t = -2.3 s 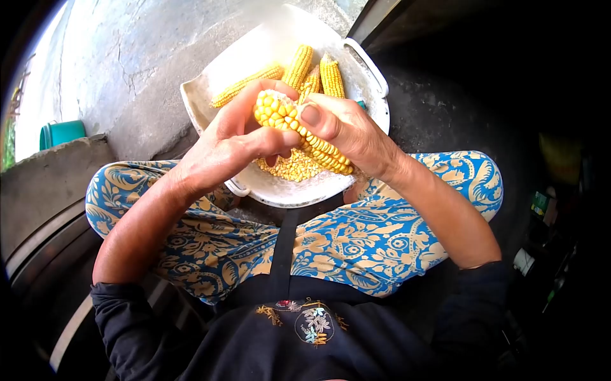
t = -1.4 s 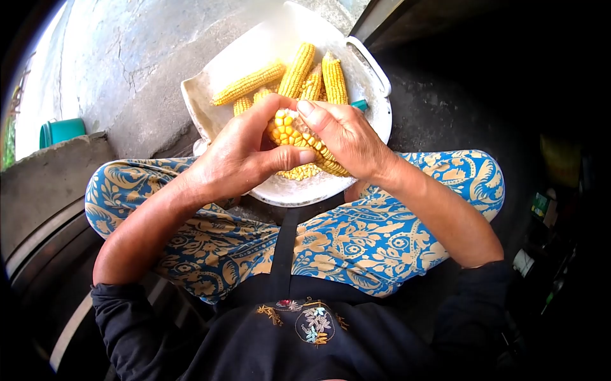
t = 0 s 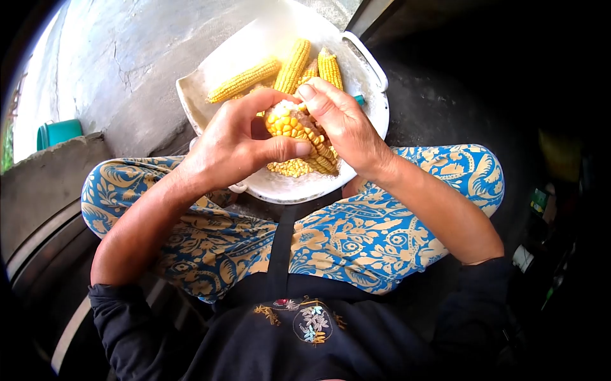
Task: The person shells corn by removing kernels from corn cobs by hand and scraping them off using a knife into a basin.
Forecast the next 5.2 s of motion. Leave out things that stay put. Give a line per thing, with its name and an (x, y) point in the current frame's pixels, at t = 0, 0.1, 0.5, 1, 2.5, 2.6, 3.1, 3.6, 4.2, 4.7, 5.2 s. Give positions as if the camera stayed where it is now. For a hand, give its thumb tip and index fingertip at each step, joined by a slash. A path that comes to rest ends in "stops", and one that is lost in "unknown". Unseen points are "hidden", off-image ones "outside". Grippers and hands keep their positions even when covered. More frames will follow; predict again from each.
partly shelled corn cob: (302, 136) (299, 135) (302, 134) (295, 119) (302, 123) (300, 123) (291, 116) (285, 114) (279, 99) (290, 113) (292, 118)
left hand: (310, 152)/(297, 111) (308, 149)/(298, 109) (304, 140)/(294, 111) (288, 115)/(289, 86) (291, 128)/(280, 96) (286, 123)/(277, 90) (271, 118)/(268, 84) (263, 110)/(264, 88) (242, 83)/(245, 71) (272, 112)/(269, 90) (281, 128)/(278, 93)
right hand: (309, 83)/(296, 105) (304, 88)/(295, 112) (304, 91)/(298, 109) (297, 104)/(295, 114) (320, 85)/(294, 109) (322, 79)/(293, 107) (314, 92)/(296, 113) (306, 113)/(302, 124) (323, 93)/(301, 107) (303, 113)/(297, 121) (299, 109)/(297, 120)

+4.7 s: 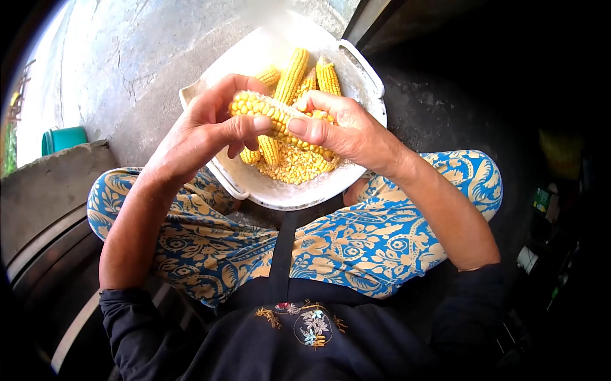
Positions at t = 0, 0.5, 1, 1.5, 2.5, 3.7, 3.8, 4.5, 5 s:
partly shelled corn cob: (286, 121) (289, 126) (295, 136) (296, 141) (297, 146) (301, 146) (300, 138) (295, 131) (275, 119)
left hand: (268, 120)/(267, 100) (278, 136)/(275, 103) (280, 147)/(279, 112) (286, 159)/(283, 114) (290, 166)/(287, 121) (293, 163)/(288, 122) (297, 137)/(281, 111) (278, 122)/(278, 112) (249, 117)/(250, 105)
right hand: (297, 121)/(294, 129) (295, 118)/(294, 128) (302, 111)/(292, 123) (297, 115)/(292, 130) (281, 139)/(289, 139) (293, 109)/(280, 132) (297, 100)/(278, 120) (309, 103)/(289, 128) (308, 100)/(294, 125)

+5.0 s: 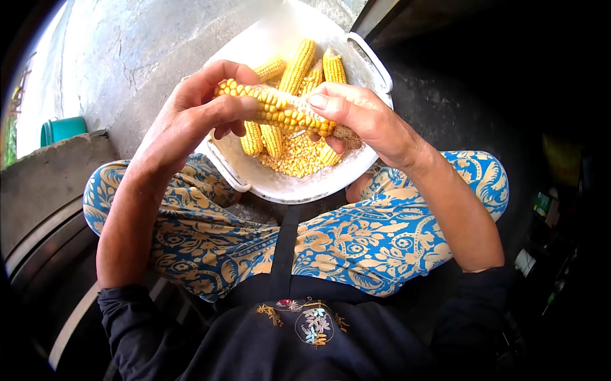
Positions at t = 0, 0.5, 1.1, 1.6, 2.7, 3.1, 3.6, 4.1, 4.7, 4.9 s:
partly shelled corn cob: (284, 110) (278, 102) (274, 102) (296, 124) (298, 132) (304, 139) (303, 145) (302, 147) (296, 147) (301, 150)
left hand: (257, 106)/(256, 93) (239, 91)/(245, 84) (227, 85)/(237, 78) (287, 136)/(282, 103) (294, 149)/(284, 102) (294, 155)/(287, 109) (295, 164)/(290, 117) (296, 166)/(291, 121) (292, 162)/(293, 123) (297, 161)/(296, 121)
right hand: (320, 91)/(303, 116) (324, 85)/(310, 100) (326, 100)/(307, 105) (295, 118)/(296, 129) (295, 116)/(296, 130) (305, 112)/(298, 127) (304, 116)/(295, 132) (290, 130)/(286, 132) (285, 144)/(281, 131) (285, 124)/(280, 127)

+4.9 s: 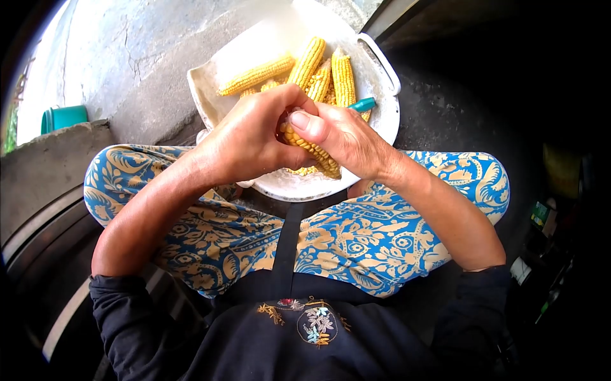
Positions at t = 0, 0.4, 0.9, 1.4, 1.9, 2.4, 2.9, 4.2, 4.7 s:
partly shelled corn cob: (311, 146) (312, 144) (304, 146) (300, 147) (311, 144) (317, 142) (314, 144) (314, 123) (303, 104)
left hand: (307, 156)/(308, 117) (304, 162)/(305, 117) (298, 161)/(303, 122) (298, 161)/(303, 124) (310, 157)/(311, 118) (314, 152)/(305, 110) (309, 154)/(308, 115) (306, 135)/(307, 95) (293, 118)/(288, 82)
right hand: (300, 117)/(290, 122) (315, 103)/(288, 125) (304, 124)/(281, 134) (306, 131)/(287, 141) (315, 93)/(281, 121) (304, 112)/(293, 127) (298, 122)/(290, 132) (321, 97)/(308, 120) (327, 92)/(315, 111)

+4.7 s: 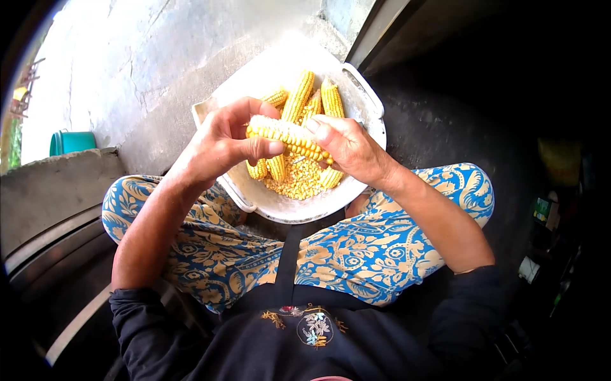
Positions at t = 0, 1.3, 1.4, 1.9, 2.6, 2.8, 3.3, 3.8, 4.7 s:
partly shelled corn cob: (291, 138) (277, 123) (279, 124) (276, 150) (271, 148) (275, 151) (269, 150) (283, 154) (270, 148)
left hand: (283, 150)/(278, 120) (258, 127)/(252, 115) (260, 123)/(252, 114) (265, 184)/(261, 148) (250, 174)/(248, 148) (252, 174)/(253, 148) (251, 173)/(254, 147) (258, 170)/(256, 148) (252, 163)/(247, 139)
right hand: (309, 127)/(303, 142) (313, 132)/(302, 132) (311, 137)/(300, 125) (301, 152)/(295, 149) (300, 143)/(293, 149) (304, 135)/(305, 152) (294, 149)/(297, 155) (306, 135)/(305, 151) (301, 147)/(287, 145)

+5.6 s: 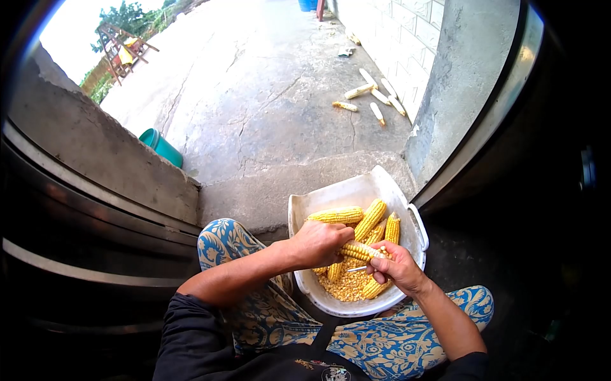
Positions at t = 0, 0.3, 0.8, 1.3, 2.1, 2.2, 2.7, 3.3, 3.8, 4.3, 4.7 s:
partly shelled corn cob: (358, 251) (359, 255) (359, 256) (357, 259) (362, 265) (362, 265) (360, 261) (364, 265) (367, 261) (363, 262) (367, 260)
left hand: (339, 257)/(344, 241) (339, 264)/(344, 249) (346, 264)/(350, 248) (341, 264)/(351, 251) (351, 263)/(354, 256) (348, 263)/(354, 256) (343, 268)/(350, 252) (351, 269)/(367, 242) (348, 263)/(359, 244) (343, 265)/(351, 249) (349, 259)/(357, 242)
right hand: (373, 259)/(368, 251) (368, 269)/(366, 257) (370, 259)/(368, 267) (365, 256)/(365, 270) (363, 271)/(359, 271) (363, 274)/(358, 270) (356, 273)/(360, 254) (363, 252)/(358, 265) (367, 255)/(360, 260) (353, 275)/(353, 261) (365, 254)/(358, 262)

